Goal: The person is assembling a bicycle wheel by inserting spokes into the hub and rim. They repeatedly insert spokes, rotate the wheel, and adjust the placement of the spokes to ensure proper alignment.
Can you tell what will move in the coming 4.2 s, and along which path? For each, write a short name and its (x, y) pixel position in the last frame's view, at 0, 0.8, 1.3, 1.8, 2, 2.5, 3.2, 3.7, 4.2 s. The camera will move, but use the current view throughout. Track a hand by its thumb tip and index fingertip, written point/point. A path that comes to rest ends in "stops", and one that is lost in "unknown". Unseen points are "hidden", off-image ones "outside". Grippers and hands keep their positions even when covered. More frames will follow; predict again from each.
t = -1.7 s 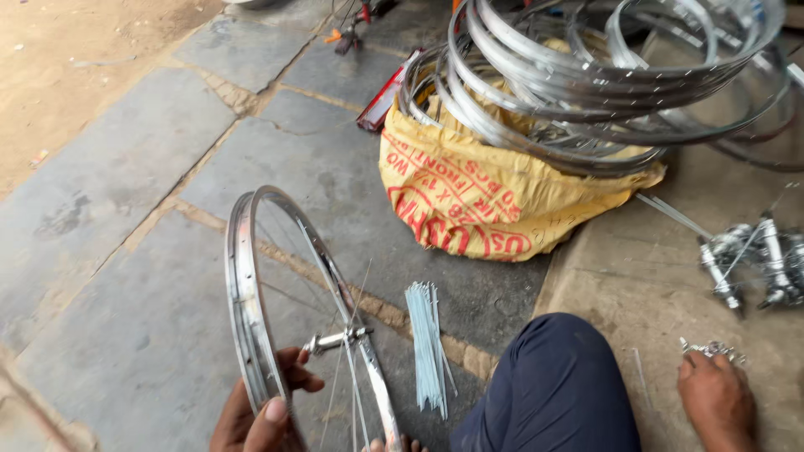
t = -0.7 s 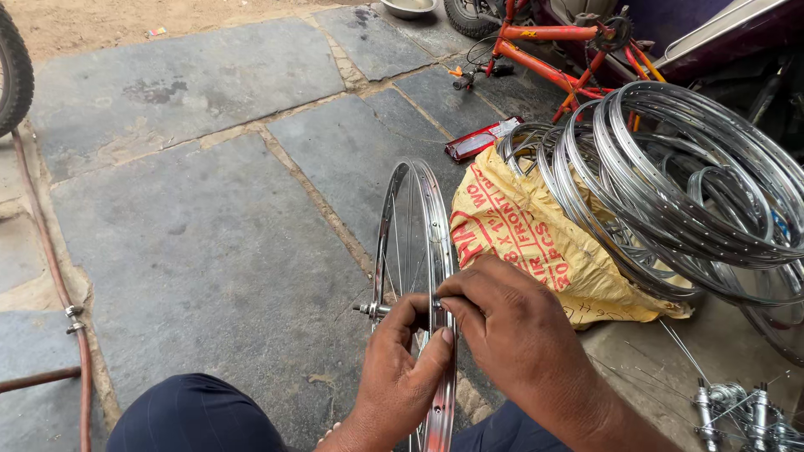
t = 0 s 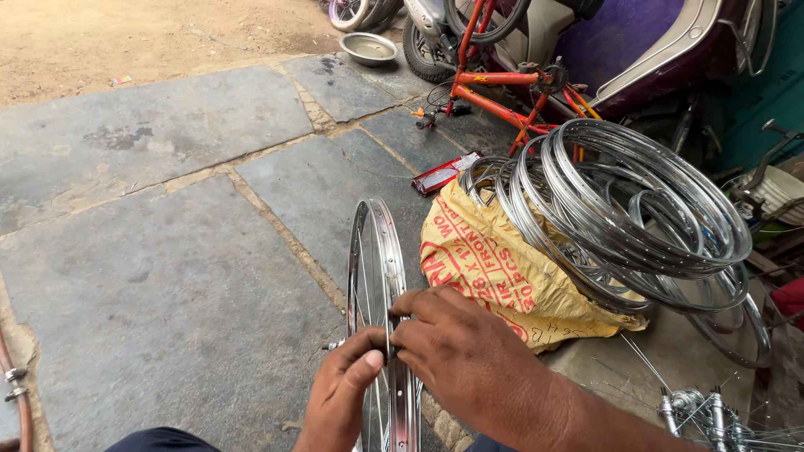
chrome bicycle wheel with hub and spokes: (381, 314) (379, 292) (385, 298) (384, 296) (383, 294) (382, 295) (383, 291) (383, 283) (395, 289)
left hand: (384, 356)/(398, 340) (368, 346)/(379, 331) (371, 345)/(376, 332) (372, 347)/(380, 333) (371, 346)/(381, 332) (373, 346)/(382, 331) (367, 344)/(376, 333) (366, 339)/(377, 329) (364, 327)/(380, 318)

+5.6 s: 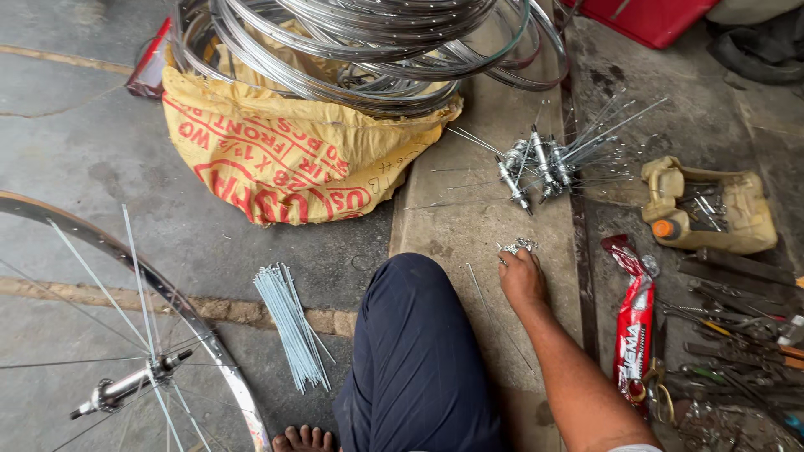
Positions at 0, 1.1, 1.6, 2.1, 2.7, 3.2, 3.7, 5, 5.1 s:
chrome bicycle wheel with hub and spokes: (126, 370) outside outside outside outside outside outside outside outside
left hand: (89, 430)/(120, 412) outside outside outside outside outside outside outside outside
right hand: (502, 269)/(503, 257) outside/(125, 448) outside outside outside outside outside outside outside

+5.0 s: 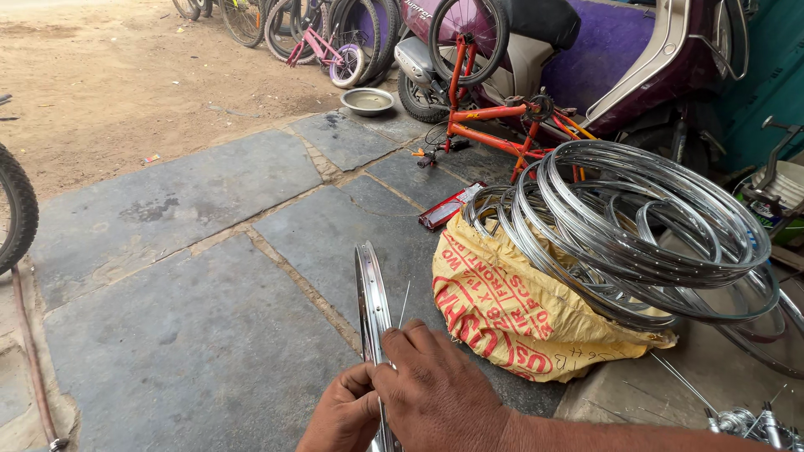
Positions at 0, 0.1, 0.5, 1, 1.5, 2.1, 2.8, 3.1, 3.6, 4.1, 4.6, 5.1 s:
chrome bicycle wheel with hub and spokes: (377, 336) (378, 337) (379, 339) (378, 340) (376, 336) (375, 334) (371, 338) (374, 375) (382, 357) (376, 352) (372, 361) (365, 356)
left hand: (385, 389)/(396, 376) (384, 389)/(396, 374) (382, 389)/(393, 370) (382, 391)/(394, 373) (378, 387)/(388, 378) (376, 383)/(388, 370) (364, 382)/(377, 368) (356, 384)/(371, 384) (379, 371)/(360, 344) (369, 384)/(358, 350) (370, 407)/(357, 362) (342, 409)/(334, 391)
right hand: (387, 401)/(389, 379) (393, 406)/(397, 386) (397, 410)/(402, 398) (395, 406)/(390, 395) (394, 408)/(388, 395) (392, 400)/(386, 393) (386, 398)/(377, 383) (405, 358)/(404, 346) (394, 358)/(399, 362) (369, 341)/(372, 339) (352, 352)/(350, 346) (353, 380)/(360, 352)

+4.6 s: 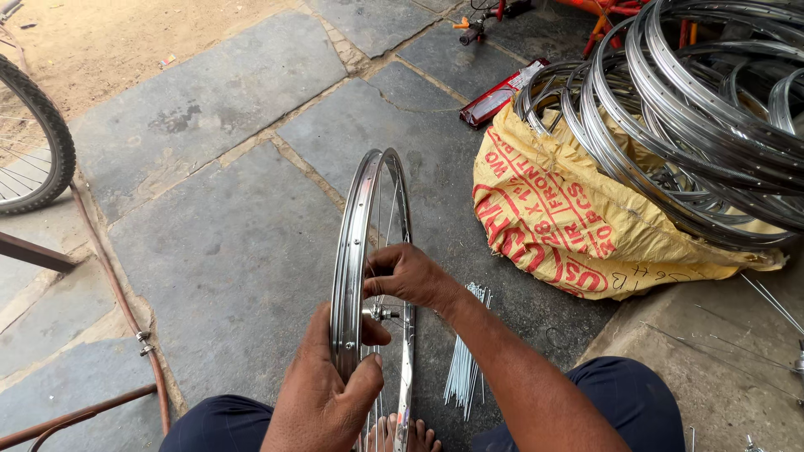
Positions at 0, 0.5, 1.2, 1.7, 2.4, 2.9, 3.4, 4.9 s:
chrome bicycle wheel with hub and spokes: (374, 308) (367, 300) (379, 296) (383, 298) (377, 321) (374, 335) (355, 343) (366, 322)
small silver spoke nipple: hidden hidden hidden hidden hidden (382, 344) (367, 360) hidden
left hand: (369, 364)/(358, 307) (337, 364)/(331, 338) (329, 321)/(347, 294) (338, 320)/(353, 296) (386, 346)/(399, 324) (404, 377)/(406, 352) (394, 381)/(400, 352) (376, 346)/(391, 326)
right hand: (358, 287)/(357, 279) (360, 317)/(366, 288) (709, 381)/(725, 371) outside (618, 351)/(616, 329) (398, 356)/(399, 337) (381, 371)/(381, 352) (379, 389)/(379, 374)

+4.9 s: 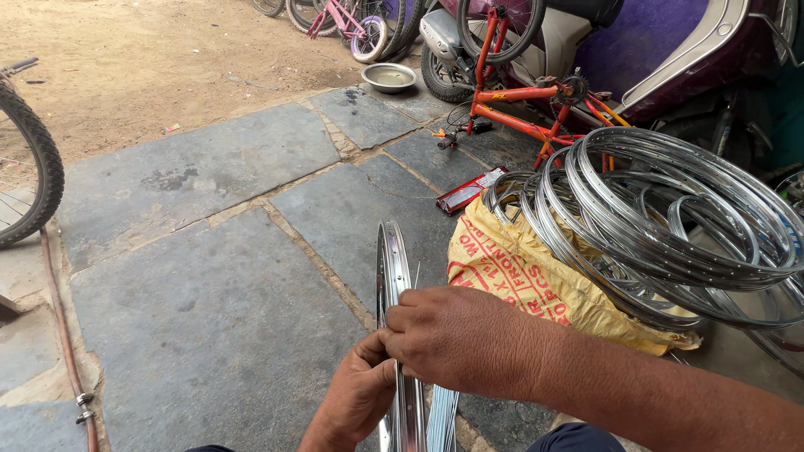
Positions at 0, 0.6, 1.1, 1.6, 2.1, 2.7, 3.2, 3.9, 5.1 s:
chrome bicycle wheel with hub and spokes: (398, 329) (399, 327) (402, 325) (405, 310) (397, 329) (419, 313) (381, 330) (382, 324) (397, 327)
left hand: (399, 355)/(408, 344) (402, 352)/(418, 347) (398, 352)/(416, 343) (379, 340)/(391, 320) (383, 343)/(389, 332) (419, 348)/(413, 327) (377, 397)/(367, 363) (371, 311)/(387, 301) (383, 355)/(396, 353)
right hand: (416, 369)/(416, 358) (416, 369)/(399, 353) (413, 373)/(401, 353) (405, 336)/(410, 327) (449, 302)/(450, 293) (409, 307)/(410, 309) (372, 317)/(373, 316) (406, 333)/(407, 318) (383, 283)/(381, 287)

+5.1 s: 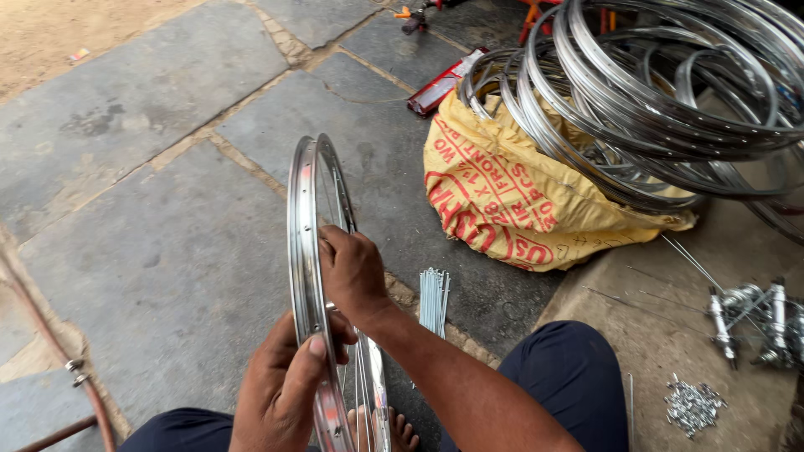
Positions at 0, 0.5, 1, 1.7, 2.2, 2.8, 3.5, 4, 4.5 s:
chrome bicycle wheel with hub and spokes: (333, 299) (339, 280) (359, 289) (353, 313) (321, 323) (333, 324) (323, 312) (318, 300) (332, 295)
small silver spoke nipple: hidden hidden hidden (534, 288) (337, 332) hidden hidden hidden hidden
left hand: (315, 341)/(338, 328) (297, 336)/(303, 325) (354, 328)/(352, 305) (374, 339)/(376, 308) (362, 365)/(364, 325) (349, 359)/(371, 334) (336, 340)/(352, 312) (335, 339)/(354, 304) (343, 338)/(359, 301)
right hand: (319, 239)/(319, 243) (627, 304)/(637, 291) (675, 388)/(679, 378) (537, 295)/(538, 273) (346, 334)/(348, 318) (357, 366)/(355, 351) (333, 387)/(332, 372) (330, 388)/(327, 371) (344, 383)/(335, 360)

